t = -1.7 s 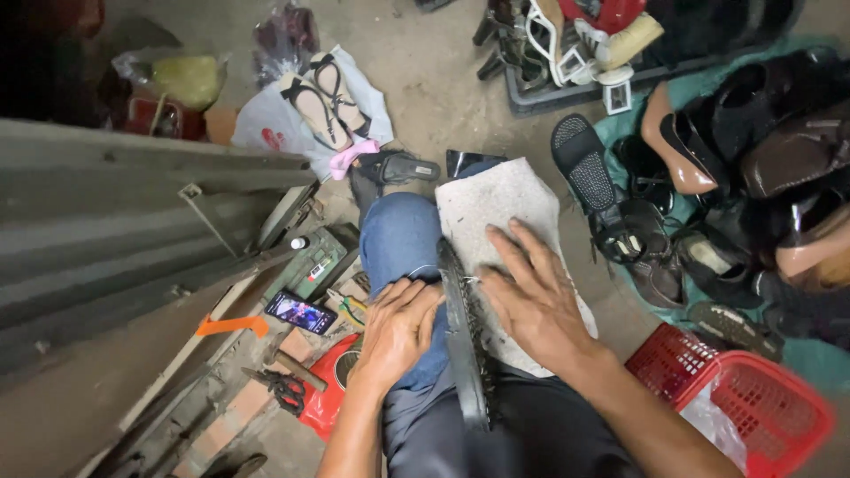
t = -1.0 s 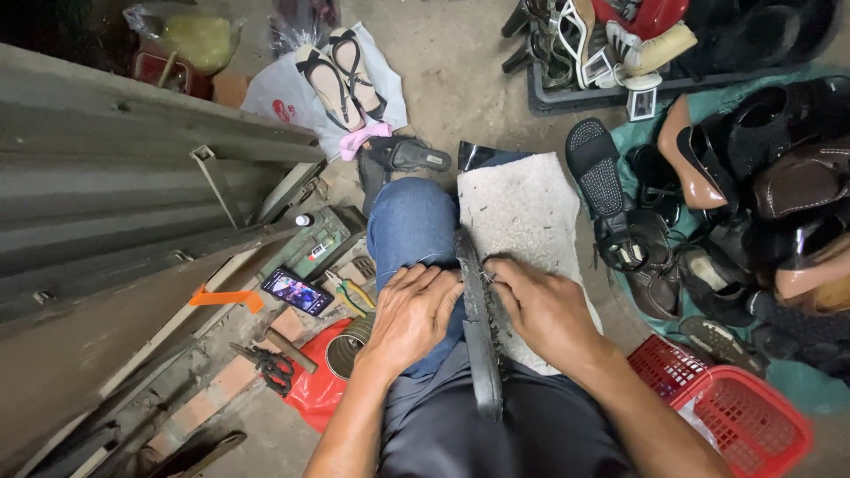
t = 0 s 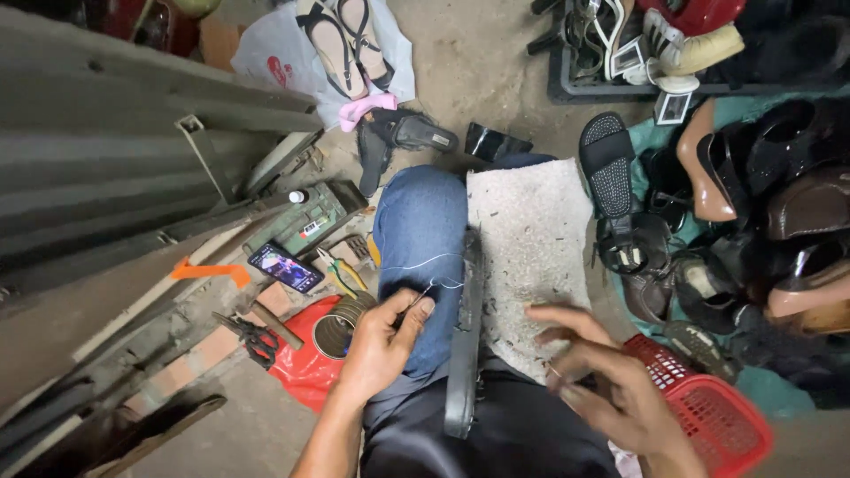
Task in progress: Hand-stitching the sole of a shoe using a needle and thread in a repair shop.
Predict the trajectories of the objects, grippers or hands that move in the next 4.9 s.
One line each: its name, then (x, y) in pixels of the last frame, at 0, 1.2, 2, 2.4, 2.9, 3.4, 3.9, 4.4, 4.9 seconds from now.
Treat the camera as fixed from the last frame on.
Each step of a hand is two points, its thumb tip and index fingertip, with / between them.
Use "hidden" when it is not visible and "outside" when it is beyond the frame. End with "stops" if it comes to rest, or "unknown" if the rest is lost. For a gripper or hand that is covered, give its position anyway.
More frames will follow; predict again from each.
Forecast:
black sandal with white-stitched sole: (465, 335) (535, 290) (531, 289) (533, 285) (528, 293) (521, 287) (501, 287) (484, 283) (502, 276)
stitching awl needle: (422, 295) (449, 281) (462, 274) (469, 270) (350, 315) (202, 370) (451, 303) (451, 291) (472, 288)
white thread: (432, 263) (450, 266) (420, 269) (471, 260) (422, 282) (368, 305) (435, 260) (621, 270) (399, 265)
left hand: (428, 305)/(415, 331) (441, 281)/(447, 249) (484, 304)/(489, 310) (464, 266)/(450, 269) (457, 310)/(450, 315) (245, 358)/(257, 383) (441, 301)/(428, 241) (438, 295)/(451, 259) (460, 300)/(469, 262)
right hand: (558, 380)/(551, 396) (585, 376)/(602, 379) (584, 375)/(602, 347) (592, 365)/(609, 345) (565, 377)/(576, 366) (555, 367)/(582, 377) (522, 365)/(566, 373) (701, 285)/(693, 311) (690, 327)/(684, 334)

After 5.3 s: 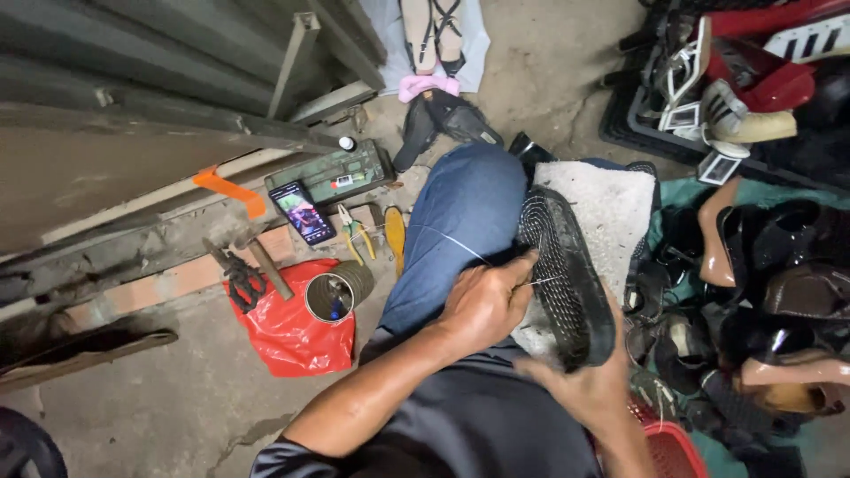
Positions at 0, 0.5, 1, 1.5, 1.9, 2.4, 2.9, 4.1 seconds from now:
black sandal with white-stitched sole: (566, 279) (619, 274) (623, 277) (627, 278) (608, 302) (591, 300) (530, 304) (532, 300)
stitching awl needle: (534, 283) (521, 237) (582, 259) (584, 258) (562, 259) hidden hidden hidden
white thread: (462, 246) (528, 250) (507, 241) (505, 240) (462, 236) (438, 238) (438, 230) (438, 231)
left hand: (527, 287)/(538, 251) (497, 264)/(517, 236) (547, 285)/(574, 272) (546, 283)/(581, 271) (528, 277)/(563, 263) (532, 266)/(567, 255) (498, 273)/(506, 273) (500, 268)/(511, 266)
right hand: (516, 365)/(597, 284) (650, 314)/(656, 294) (650, 312)/(660, 298) (651, 314)/(658, 311) (605, 340)/(640, 306) (580, 342)/(625, 305) (618, 317)/(619, 328) (560, 308)/(562, 260)

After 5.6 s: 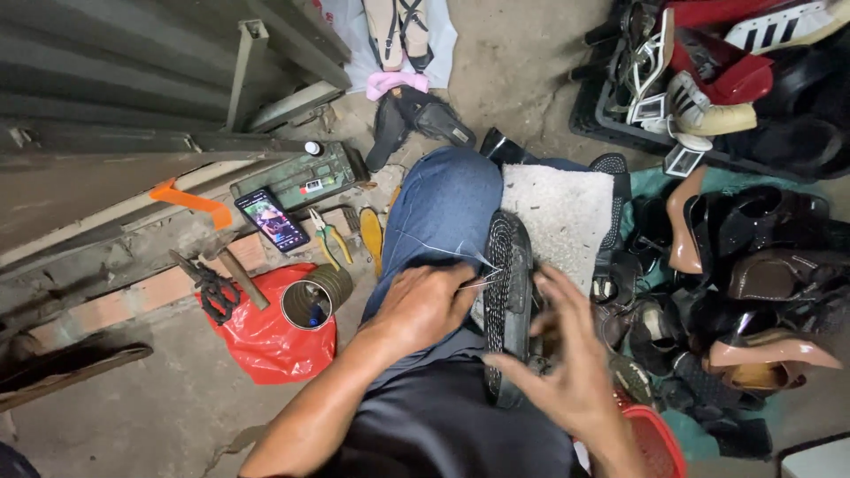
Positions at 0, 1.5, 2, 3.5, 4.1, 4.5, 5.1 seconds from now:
black sandal with white-stitched sole: (507, 305) (515, 313) (515, 313) (527, 308) (589, 302) stops
stitching awl needle: (475, 283) hidden hidden (476, 276) (523, 289) (531, 287) (533, 287)
white thread: (458, 256) (383, 281) (460, 274) (476, 280) (457, 270) stops
left hand: (479, 286)/(473, 288) (247, 276)/(245, 297) (426, 281)/(433, 250) (451, 302)/(469, 278) (480, 326)/(521, 293) (490, 326)/(533, 292) (495, 323)/(538, 290)
right hand: (488, 362)/(538, 275) (557, 336)/(548, 327) (588, 306)/(610, 288) (522, 398)/(554, 336) (668, 343)/(648, 340) (672, 341)/(652, 330) (673, 345)/(659, 321)

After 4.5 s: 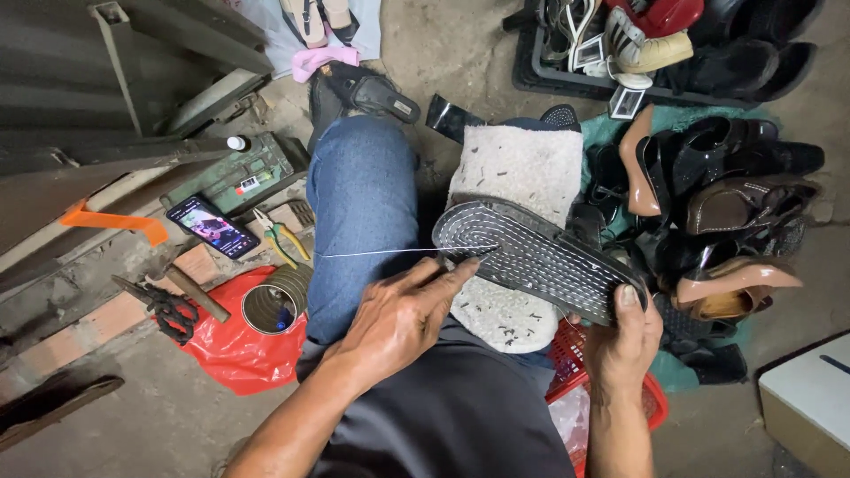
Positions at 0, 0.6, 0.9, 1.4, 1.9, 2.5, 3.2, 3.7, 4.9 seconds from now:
black sandal with white-stitched sole: (538, 262) (541, 262) (540, 276) (528, 286) (520, 283) (513, 285) (467, 301) (450, 304) (460, 285)
white thread: (394, 251) (397, 250) (380, 251) (346, 258) (352, 256) (354, 257) (344, 263) (342, 263) (387, 261)
left hand: (437, 304)/(474, 262) (442, 301)/(480, 259) (441, 286)/(477, 258) (461, 280)/(490, 251) (460, 276)/(497, 254) (454, 279)/(493, 249) (409, 291)/(430, 279) (407, 286)/(421, 280) (367, 294)/(320, 280)
right hand: (620, 290)/(601, 282) (621, 294)/(608, 271) (549, 315)/(570, 278) (530, 326)/(568, 291) (524, 321)/(559, 287) (522, 320)/(555, 290) (493, 380)/(492, 306) (494, 316)/(489, 313) (496, 285)/(494, 240)

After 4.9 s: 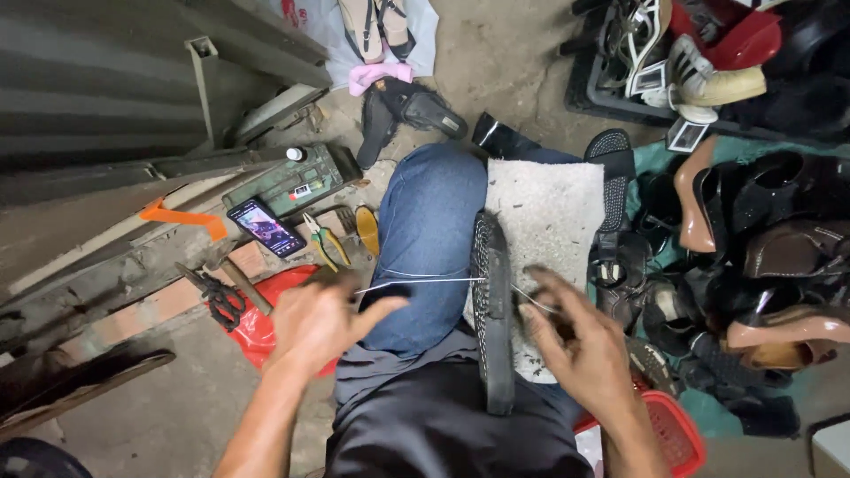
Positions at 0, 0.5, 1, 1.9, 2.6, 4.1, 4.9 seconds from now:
black sandal with white-stitched sole: (494, 312) (494, 312) (494, 314) (501, 317) (497, 320) (495, 316) (554, 305)
stitching awl needle: hidden (423, 279) hidden hidden hidden (472, 292) (442, 274)
white thread: (425, 280) (459, 265) (423, 280) (446, 297) (451, 284) (397, 284) (456, 278)
left hand: (403, 310)/(359, 290) (429, 289)/(412, 311) (470, 353)/(451, 361) (409, 336)/(387, 342) (437, 306)/(438, 268) (460, 317)/(482, 289) (431, 302)/(440, 273)
right hand: (530, 317)/(533, 271) (601, 381)/(584, 395) (489, 363)/(522, 295) (500, 367)/(519, 332) (516, 322)/(526, 308) (584, 348)/(569, 336) (641, 371)/(620, 337)

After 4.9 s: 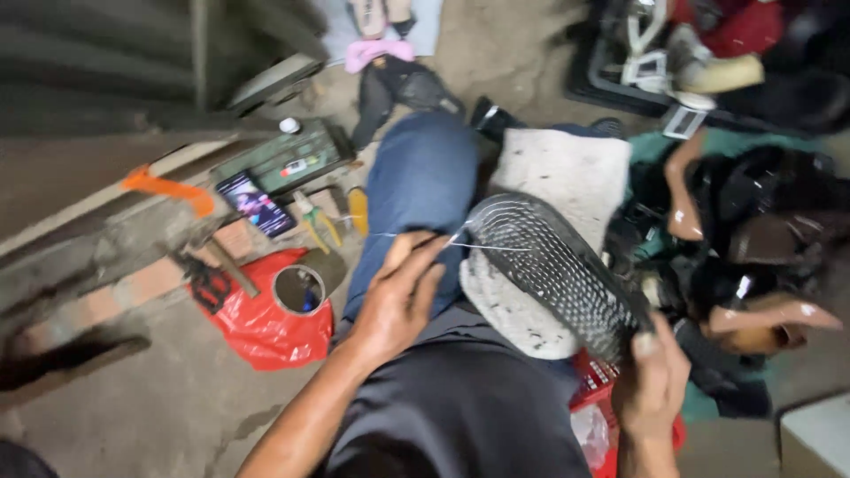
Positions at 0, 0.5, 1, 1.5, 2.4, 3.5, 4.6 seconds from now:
black sandal with white-stitched sole: (558, 276) (573, 266) (578, 269) (580, 271) (559, 288) (492, 294) (496, 288)
stitching awl needle: (450, 240) (524, 267) (532, 261) (533, 260) hidden hidden hidden
white thread: (465, 244) (445, 240) (454, 239) (452, 239) (408, 237) (403, 236) (428, 265)
left hand: (439, 269)/(449, 240) (490, 294)/(518, 273) (497, 288)/(531, 271) (501, 286)/(537, 269) (512, 282)/(537, 255) (455, 277)/(465, 276) (406, 298)/(343, 310)
right hand: (644, 337)/(622, 307) (613, 298)/(619, 293) (623, 292)/(628, 287) (624, 294)/(635, 282) (556, 335)/(599, 310) (549, 310)/(540, 305) (532, 287)/(518, 266)

